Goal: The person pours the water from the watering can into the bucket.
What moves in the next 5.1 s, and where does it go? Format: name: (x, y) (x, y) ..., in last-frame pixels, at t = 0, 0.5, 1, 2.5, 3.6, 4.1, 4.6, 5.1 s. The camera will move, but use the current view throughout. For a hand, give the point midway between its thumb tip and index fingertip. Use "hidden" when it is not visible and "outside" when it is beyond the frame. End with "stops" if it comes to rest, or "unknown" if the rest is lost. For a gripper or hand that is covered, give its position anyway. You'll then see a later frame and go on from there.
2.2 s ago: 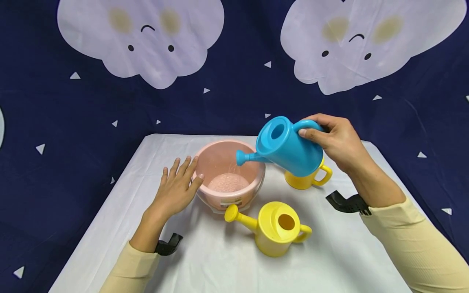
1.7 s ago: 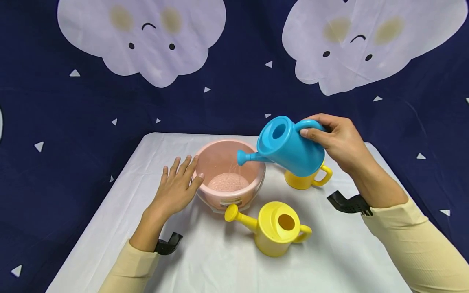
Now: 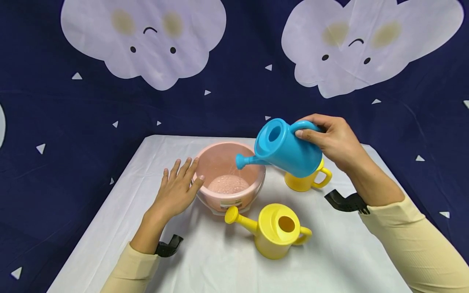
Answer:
blue watering can: (288, 149) (287, 148) (286, 148) (285, 147) (282, 146) stops
right hand: (296, 129) (294, 128) (293, 129) (289, 127) (285, 126) (285, 126) unknown

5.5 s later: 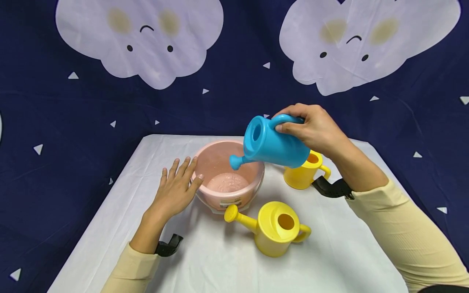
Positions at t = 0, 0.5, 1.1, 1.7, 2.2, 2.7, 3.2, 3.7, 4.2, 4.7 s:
right hand: (277, 123) (274, 123) (271, 123) (266, 123) (265, 121) (263, 120) (261, 120) (261, 120) (269, 116) (275, 117)

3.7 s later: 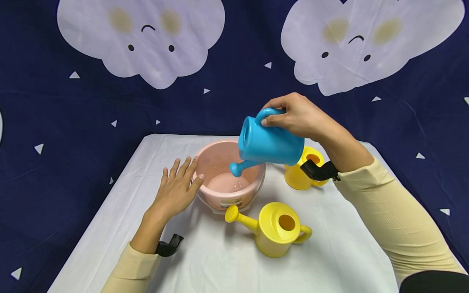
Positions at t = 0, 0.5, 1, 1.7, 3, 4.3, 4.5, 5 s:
blue watering can: (271, 142) (276, 139) (279, 139) (284, 141) (288, 143) (295, 146) (297, 146) (306, 150)
right hand: (263, 120) (271, 116) (277, 117) (289, 118) (302, 123) (317, 130) (320, 131) (333, 140)

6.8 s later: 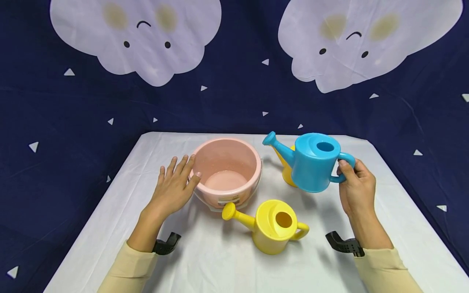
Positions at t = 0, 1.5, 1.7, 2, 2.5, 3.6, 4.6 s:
blue watering can: (315, 163) (310, 178) (309, 179) (308, 181) (304, 185) (298, 190) (297, 191)
right hand: (341, 159) (333, 178) (333, 178) (331, 180) (327, 183) (319, 189) (316, 195)

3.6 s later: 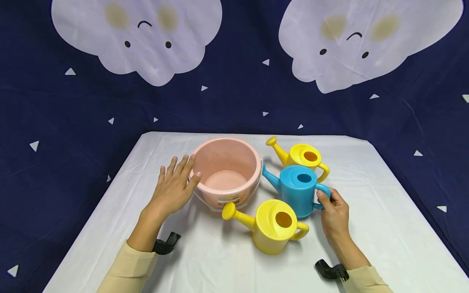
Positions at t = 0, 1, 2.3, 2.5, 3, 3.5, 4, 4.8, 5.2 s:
right hand: (319, 190) (316, 195) (324, 189) (329, 186) (337, 185) (337, 180) (334, 174) (328, 168) (324, 168)

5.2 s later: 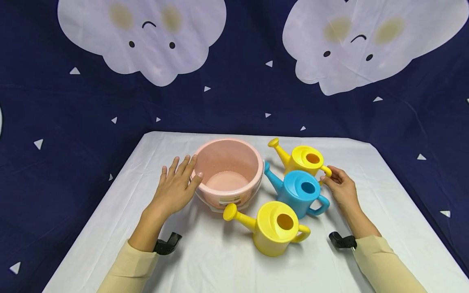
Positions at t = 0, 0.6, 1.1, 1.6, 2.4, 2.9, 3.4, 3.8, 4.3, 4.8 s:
yellow watering can: (306, 164) (306, 164) (306, 163) (306, 163) (307, 164) (308, 164) (309, 165) (310, 165) (316, 165) (321, 164)
right hand: (326, 170) (323, 171) (321, 171) (321, 171) (323, 171) (325, 170) (327, 169) (329, 168) (336, 166) (342, 163)

